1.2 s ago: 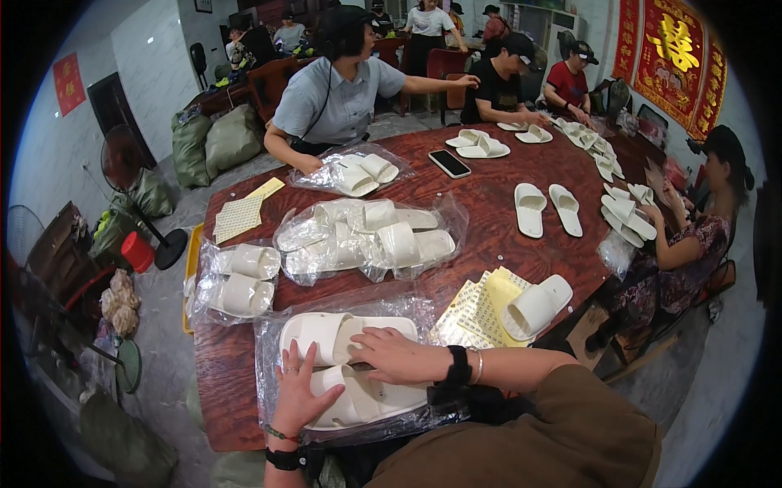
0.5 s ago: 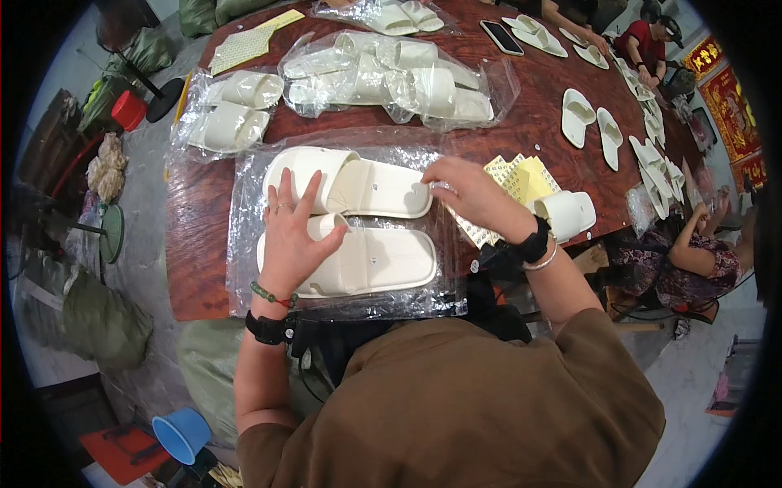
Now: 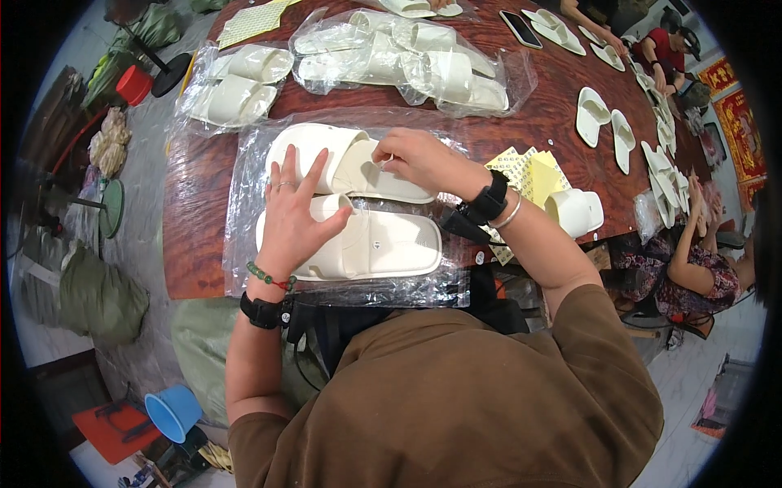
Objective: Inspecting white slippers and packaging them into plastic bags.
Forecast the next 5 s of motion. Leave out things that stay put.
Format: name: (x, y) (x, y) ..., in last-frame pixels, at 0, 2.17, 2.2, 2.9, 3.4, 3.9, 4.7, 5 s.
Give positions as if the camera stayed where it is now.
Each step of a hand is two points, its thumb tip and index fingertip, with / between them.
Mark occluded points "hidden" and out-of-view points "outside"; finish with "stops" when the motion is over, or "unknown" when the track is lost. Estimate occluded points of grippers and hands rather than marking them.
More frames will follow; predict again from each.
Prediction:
right hand: (385, 169)/(380, 160) (387, 174)/(385, 168) (387, 175)/(385, 169) (386, 167)/(383, 163) (382, 169)/(380, 163) (409, 161)/(409, 156) (429, 173)/(425, 158) (428, 174)/(424, 157)

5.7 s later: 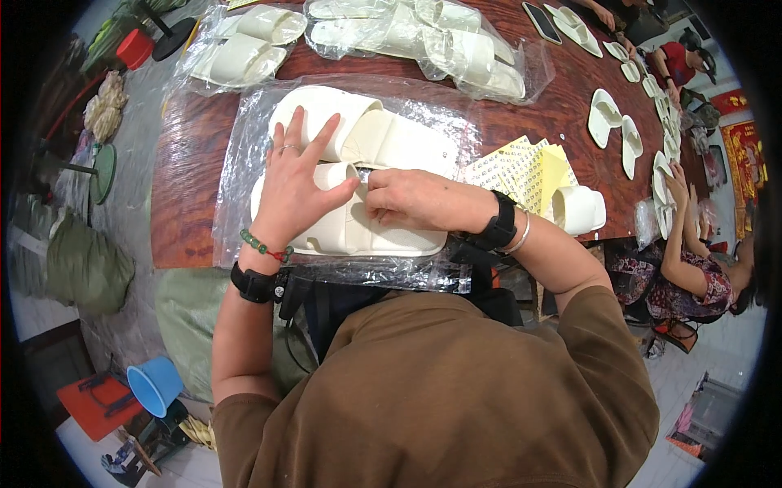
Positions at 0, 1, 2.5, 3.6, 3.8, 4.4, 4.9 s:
pair of white slippers: (354, 173) (358, 174) (348, 174) (601, 106) (600, 108) (610, 122) (610, 122)
pair of white quilted slippers: (464, 45) (464, 45) (464, 45) (464, 45) (464, 45) (453, 45) (319, 129)
clear plastic bag: (478, 49) (478, 49) (478, 49) (478, 49) (478, 49) (462, 50) (334, 163)
left hand: (345, 180)/(336, 119) (342, 180)/(335, 119) (307, 157)/(288, 111) (289, 175)/(285, 144) (298, 173)/(293, 141) unknown
right hand: (385, 223)/(379, 216) (447, 228)/(443, 224) (347, 176)/(351, 165) (591, 124)/(603, 109) (598, 112)/(603, 110) (455, 54)/(465, 68) (361, 140)/(358, 155)

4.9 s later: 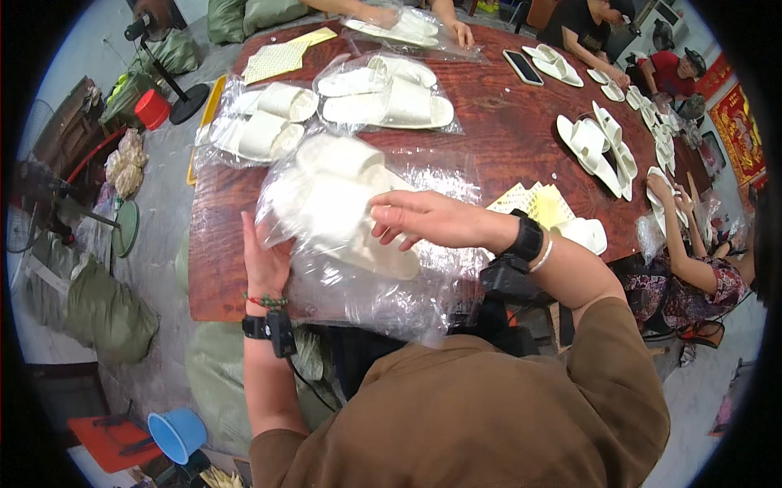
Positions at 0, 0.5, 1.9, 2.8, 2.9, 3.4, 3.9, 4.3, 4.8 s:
pair of white quilted slippers: (342, 205) (349, 220) (359, 218) (347, 213) (343, 210) (346, 214) (335, 230) (346, 231) (375, 239)
clear plastic bag: (357, 232) (372, 245) (379, 238) (366, 230) (363, 228) (368, 231) (357, 243) (373, 248) (377, 249)
left hand: (244, 213)/(279, 197) (266, 221)/(277, 194) (263, 227)/(271, 197) (263, 234)/(271, 198) (261, 234)/(269, 200) (270, 233)/(271, 201) (237, 214)/(272, 189) (258, 218)/(257, 184) (292, 211)/(297, 190)
right hand: (375, 210)/(373, 222) (460, 253)/(482, 272) (413, 260)/(387, 237) (344, 259)/(343, 228) (339, 256)/(342, 228) (338, 222)/(340, 207) (348, 237)/(347, 226) (335, 238)/(338, 226) (365, 247)/(362, 235)

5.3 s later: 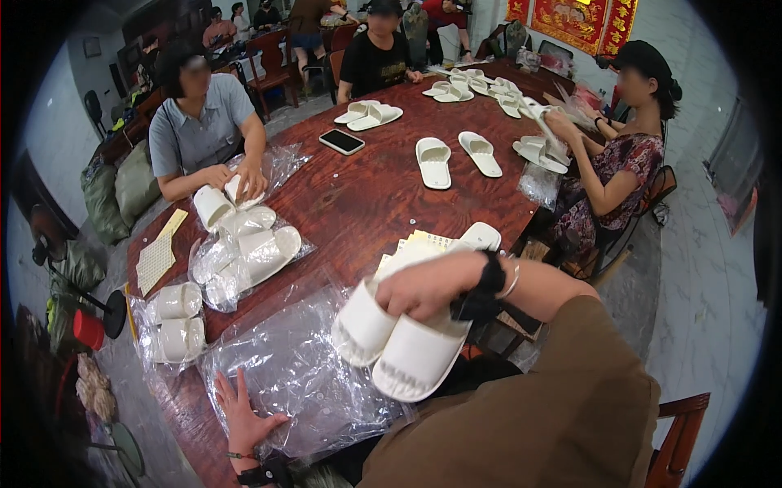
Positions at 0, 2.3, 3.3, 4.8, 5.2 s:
pair of white quilted slippers: (409, 327) (298, 373) stops
left hand: (289, 420)/(234, 371) (296, 397)/(257, 358) (296, 394)/(257, 357) unknown
right hand: (411, 323)/(405, 319) (306, 340)/(301, 338) (300, 337)/(297, 337) (331, 322)/(321, 314) (339, 333)/(323, 319)

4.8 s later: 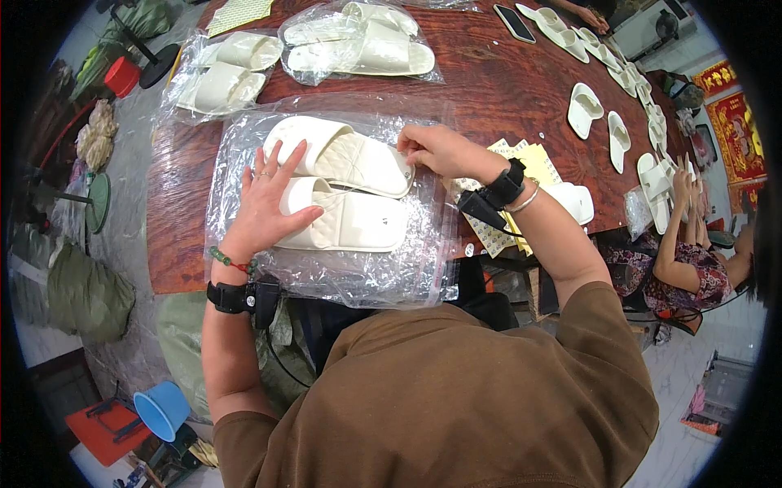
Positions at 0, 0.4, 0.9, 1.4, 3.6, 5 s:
right hand: (406, 162)/(402, 148) (408, 178)/(402, 154) (387, 221)/(381, 216) (391, 220)/(387, 217) (390, 223)/(391, 214) (402, 235)/(399, 218)

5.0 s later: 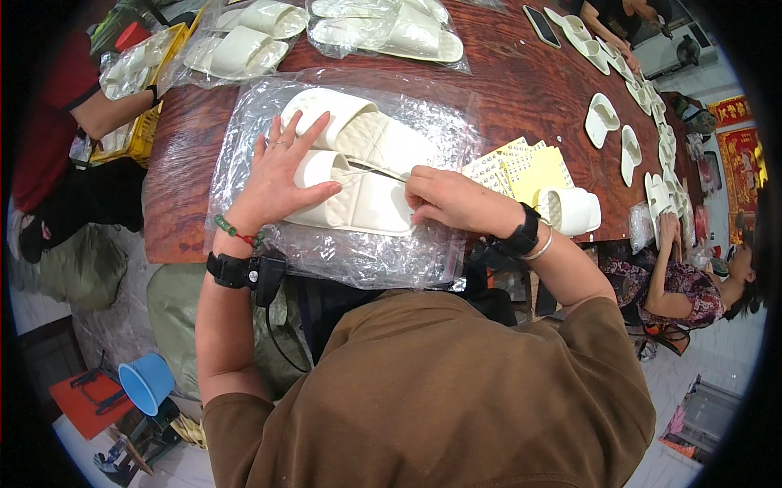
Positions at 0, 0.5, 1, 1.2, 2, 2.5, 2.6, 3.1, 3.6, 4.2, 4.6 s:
pair of white quilted slippers: (352, 165) (346, 167) (344, 162) (340, 164) (329, 162) (349, 154) (372, 150) (580, 104) (602, 123) (602, 115) (602, 115)
clear plastic bag: (349, 187) (349, 187) (349, 187) (349, 187) (349, 187) (349, 187) (349, 187) (351, 170) (348, 170) (347, 182) (338, 184)
right hand: (416, 220)/(415, 202) (419, 224)/(421, 203) (422, 212)/(419, 196) (408, 212)/(402, 194) (341, 167)/(349, 154) (354, 159)/(361, 151) (374, 154)/(382, 146) (573, 103)/(576, 102) (604, 110)/(611, 111) (366, 247)/(324, 185) (379, 253)/(324, 184)

